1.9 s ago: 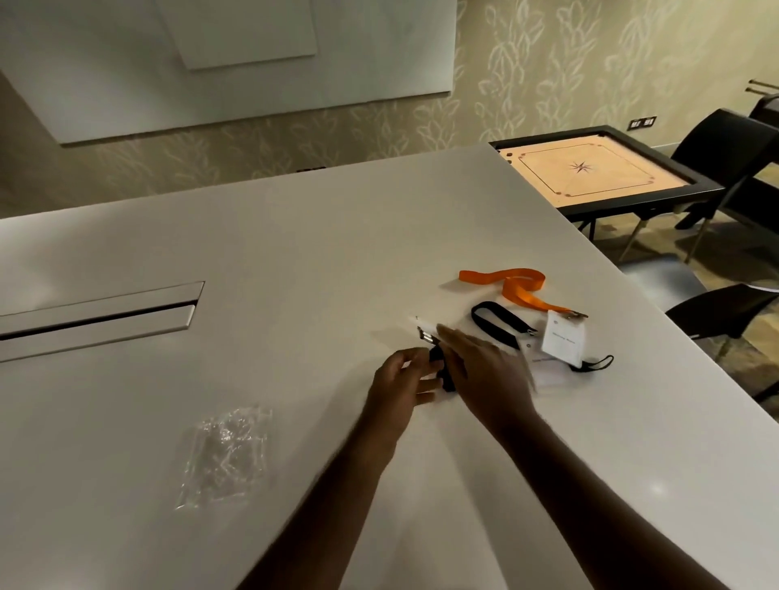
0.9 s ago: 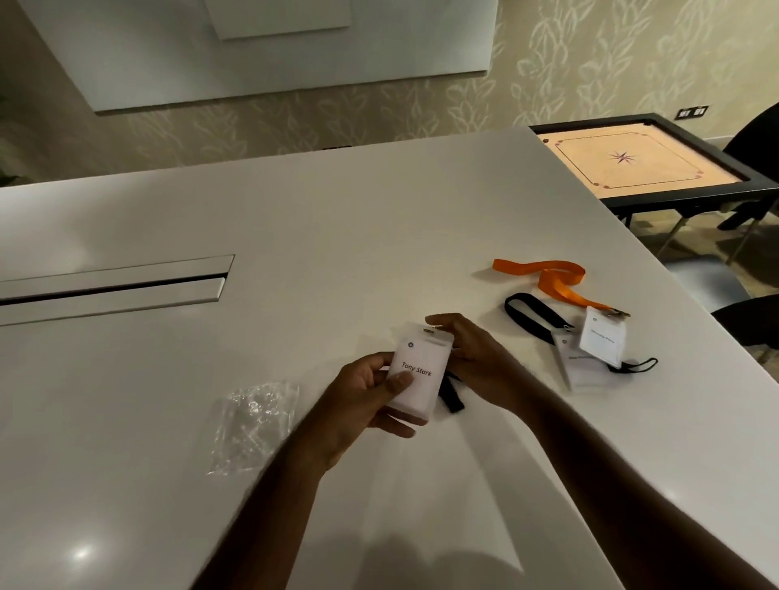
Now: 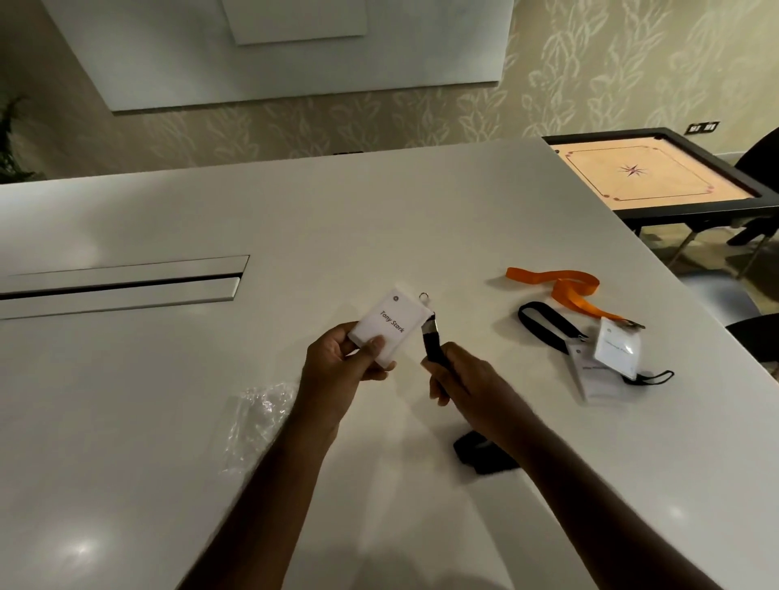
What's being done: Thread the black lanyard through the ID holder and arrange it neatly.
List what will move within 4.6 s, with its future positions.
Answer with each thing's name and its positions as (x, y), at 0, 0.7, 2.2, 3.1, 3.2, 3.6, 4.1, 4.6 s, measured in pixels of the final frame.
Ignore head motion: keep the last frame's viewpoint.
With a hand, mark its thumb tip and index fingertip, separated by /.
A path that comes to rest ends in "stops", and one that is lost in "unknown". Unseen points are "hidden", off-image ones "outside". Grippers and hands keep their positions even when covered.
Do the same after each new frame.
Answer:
ID holder with black lanyard: (392, 326) (413, 356) (401, 325) (434, 354) (427, 339) (399, 313) (418, 346) (427, 335)
left hand: (381, 336)/(377, 326) (402, 357)/(401, 350) (381, 330)/(378, 323) (408, 355)/(408, 346) (402, 342)/(401, 335) (384, 324)/(377, 318) (404, 344)/(398, 343) (406, 344)/(400, 338)
right hand: (428, 362)/(433, 377) (421, 320)/(408, 334) (448, 325)/(418, 333) (443, 316)/(437, 341) (450, 338)/(445, 360) (428, 359)/(411, 375) (428, 302)/(419, 323) (460, 297)/(448, 290)

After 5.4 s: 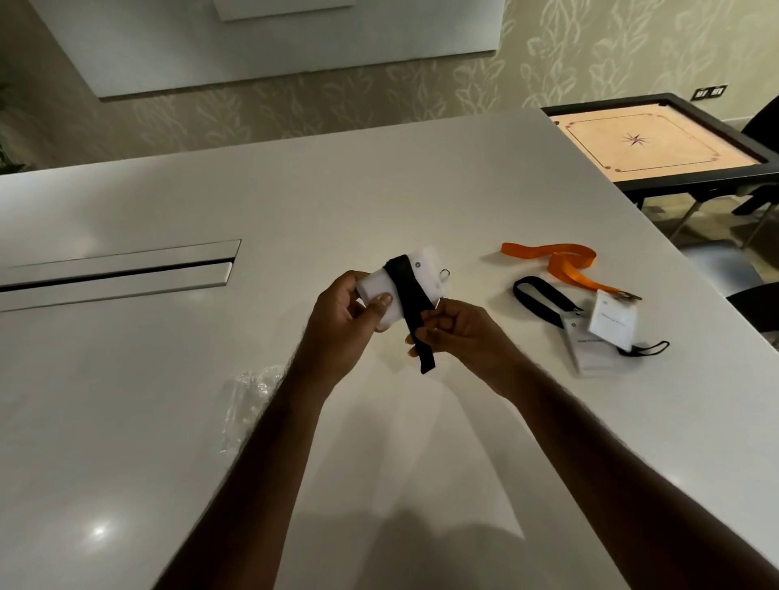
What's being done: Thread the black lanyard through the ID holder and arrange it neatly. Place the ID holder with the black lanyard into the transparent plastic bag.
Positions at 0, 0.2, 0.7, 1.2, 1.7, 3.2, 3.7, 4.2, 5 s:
ID holder with black lanyard: (403, 288) (390, 288) (404, 315) (414, 334) (415, 335) (414, 338) (405, 344) (405, 357) (407, 334)
transparent plastic bag: (250, 404) (250, 404) (250, 404) (250, 404) (250, 404) (250, 404) (250, 404) (260, 423) (246, 364)
left hand: (384, 295)/(379, 291) (372, 296)/(366, 293) (395, 317)/(391, 315) (399, 332)/(395, 328) (401, 336)/(394, 324) (413, 357)/(406, 341) (291, 367)/(289, 370) (243, 400)/(233, 407) (292, 340)/(292, 326)
right hand: (421, 333)/(416, 321) (421, 330)/(432, 325) (413, 315)/(403, 293) (412, 305)/(404, 306) (414, 303)/(410, 294) (395, 336)/(380, 327) (387, 350)/(380, 345) (387, 359)/(379, 356) (388, 347)/(387, 335)

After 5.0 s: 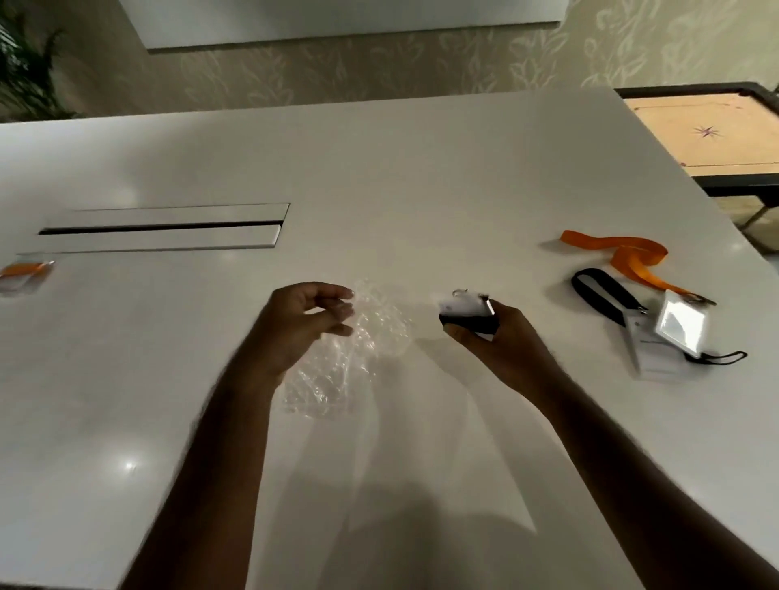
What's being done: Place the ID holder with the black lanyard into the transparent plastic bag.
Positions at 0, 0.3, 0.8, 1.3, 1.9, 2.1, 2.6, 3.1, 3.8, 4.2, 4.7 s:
ID holder with black lanyard: (467, 315) (466, 338) (475, 348) (493, 338) (511, 313) (504, 312) (486, 308) (491, 327) (512, 341) (516, 345) (509, 363)
transparent plastic bag: (369, 326) (388, 359) (394, 357) (436, 345) (436, 345) (436, 345) (436, 345) (436, 345) (443, 344) (449, 345) (477, 340)
left hand: (351, 309)/(351, 295) (407, 341)/(409, 329) (440, 309)/(436, 319) (439, 320)/(470, 308) (487, 323)/(483, 316) (480, 322)/(480, 317) (466, 312)/(473, 309) (460, 307)/(455, 308) (443, 371)/(434, 373) (434, 368)/(432, 374) (447, 368)/(447, 373)
right hand: (447, 326)/(446, 314) (461, 336)/(462, 331) (476, 350)/(469, 326) (484, 341)/(481, 322) (492, 330)/(490, 309) (490, 326)/(510, 294) (486, 341)/(479, 302) (497, 323)/(496, 302) (517, 333)/(520, 317) (521, 338)/(524, 321) (513, 355)/(510, 335)

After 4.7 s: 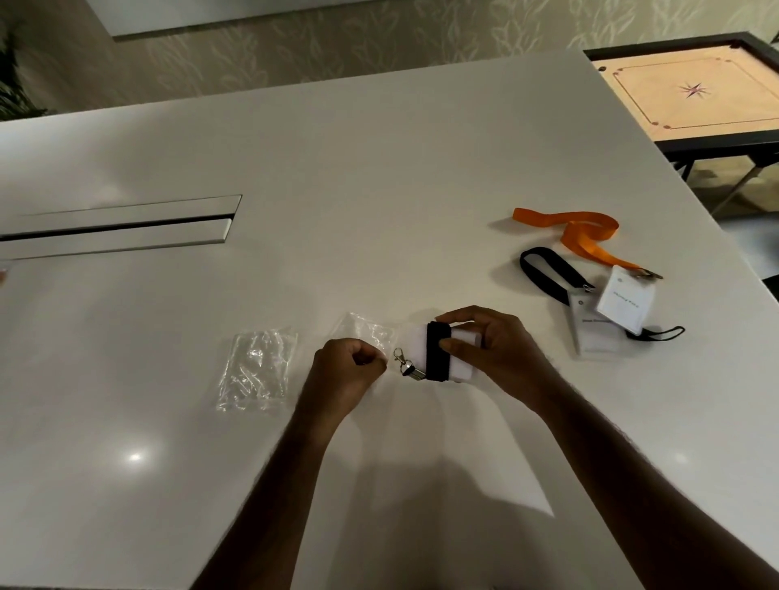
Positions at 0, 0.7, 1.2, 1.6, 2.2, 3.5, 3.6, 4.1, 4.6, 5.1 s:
ID holder with black lanyard: (439, 350) (446, 364) (441, 346) (435, 345) (422, 346) (404, 328) (405, 327) (411, 306) (412, 299) (407, 298)
transparent plastic bag: (362, 337) (376, 329) (371, 335) (365, 328) (368, 305) (376, 313) (381, 309) (359, 283) (360, 269) (363, 258)
left hand: (384, 358)/(383, 363) (399, 358)/(390, 361) (393, 362)/(394, 363) (398, 351)/(400, 354) (390, 334)/(391, 335) (377, 304)/(377, 307) (383, 305)/(382, 307) (402, 323)/(398, 323) (398, 303)/(396, 301) (413, 296)/(388, 280)
right hand: (444, 343)/(440, 323) (444, 350)/(439, 336) (447, 334)/(443, 321) (441, 333)/(439, 319) (425, 335)/(424, 317) (415, 325)/(402, 303) (417, 324)/(399, 303) (417, 302)/(422, 291) (417, 299)/(422, 280) (417, 301)/(415, 284)

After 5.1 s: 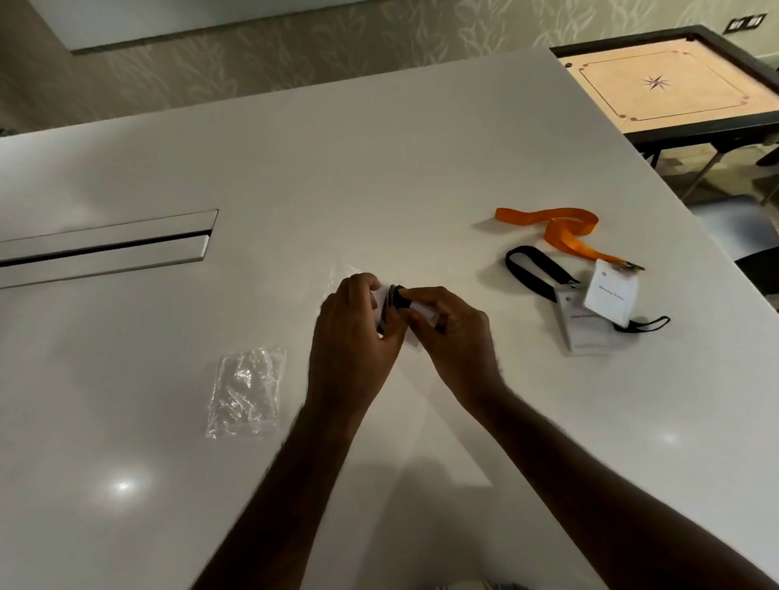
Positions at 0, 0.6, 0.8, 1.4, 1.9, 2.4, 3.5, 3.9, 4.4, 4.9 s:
ID holder with black lanyard: (397, 308) (401, 309) (401, 308) (404, 310) (405, 302) (400, 309) (387, 339) (384, 335) (386, 328) (385, 345)
transparent plastic bag: (353, 282) (365, 288) (365, 287) (369, 288) (364, 284) (389, 307) (385, 341) (384, 336) (386, 330) (385, 347)
left hand: (403, 306)/(377, 292) (403, 310)/(386, 305) (405, 311)/(389, 307) (396, 302)/(383, 315) (393, 310)/(390, 318) (385, 299)/(386, 277) (391, 318)/(387, 301) (378, 311)/(373, 298) (357, 298)/(359, 292) (350, 315)/(354, 307)
right hand: (407, 310)/(404, 293) (410, 312)/(410, 303) (409, 312)/(410, 302) (410, 313)/(413, 310) (410, 303)/(411, 293) (402, 295)/(430, 282) (402, 323)/(406, 298) (402, 303)/(395, 301) (408, 307)/(409, 286) (423, 310)/(417, 307)

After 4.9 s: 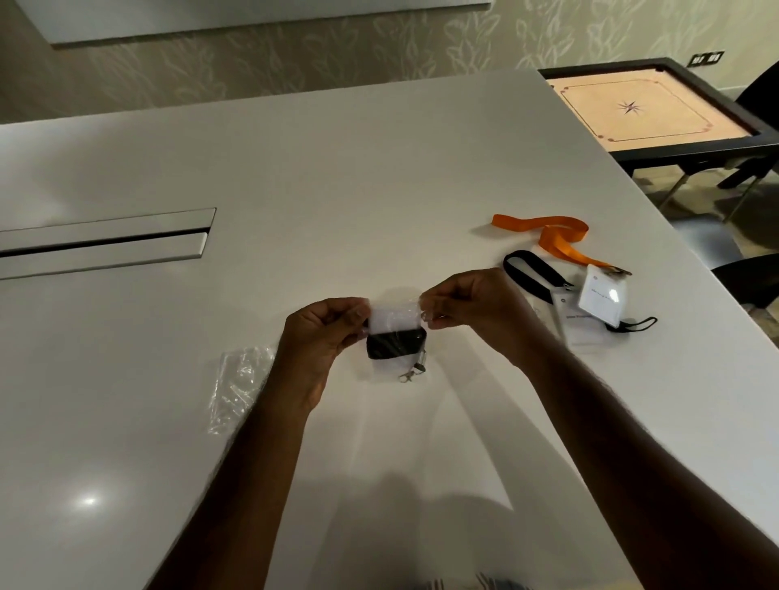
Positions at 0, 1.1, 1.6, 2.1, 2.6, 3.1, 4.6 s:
ID holder with black lanyard: (396, 339) (364, 346) (366, 336) (354, 338) (279, 336) (106, 340) outside
transparent plastic bag: (396, 342) (364, 347) (366, 337) (356, 338) (279, 336) (106, 340) outside
left hand: (364, 309)/(366, 302) (329, 325)/(331, 325) (329, 314)/(331, 313) (314, 310)/(317, 312) (246, 339)/(247, 326) (73, 343)/(71, 329) outside
right hand: (432, 306)/(426, 304) (400, 316)/(395, 320) (405, 311)/(399, 310) (372, 324)/(374, 317) (290, 334)/(292, 320) (117, 337)/(125, 328) outside

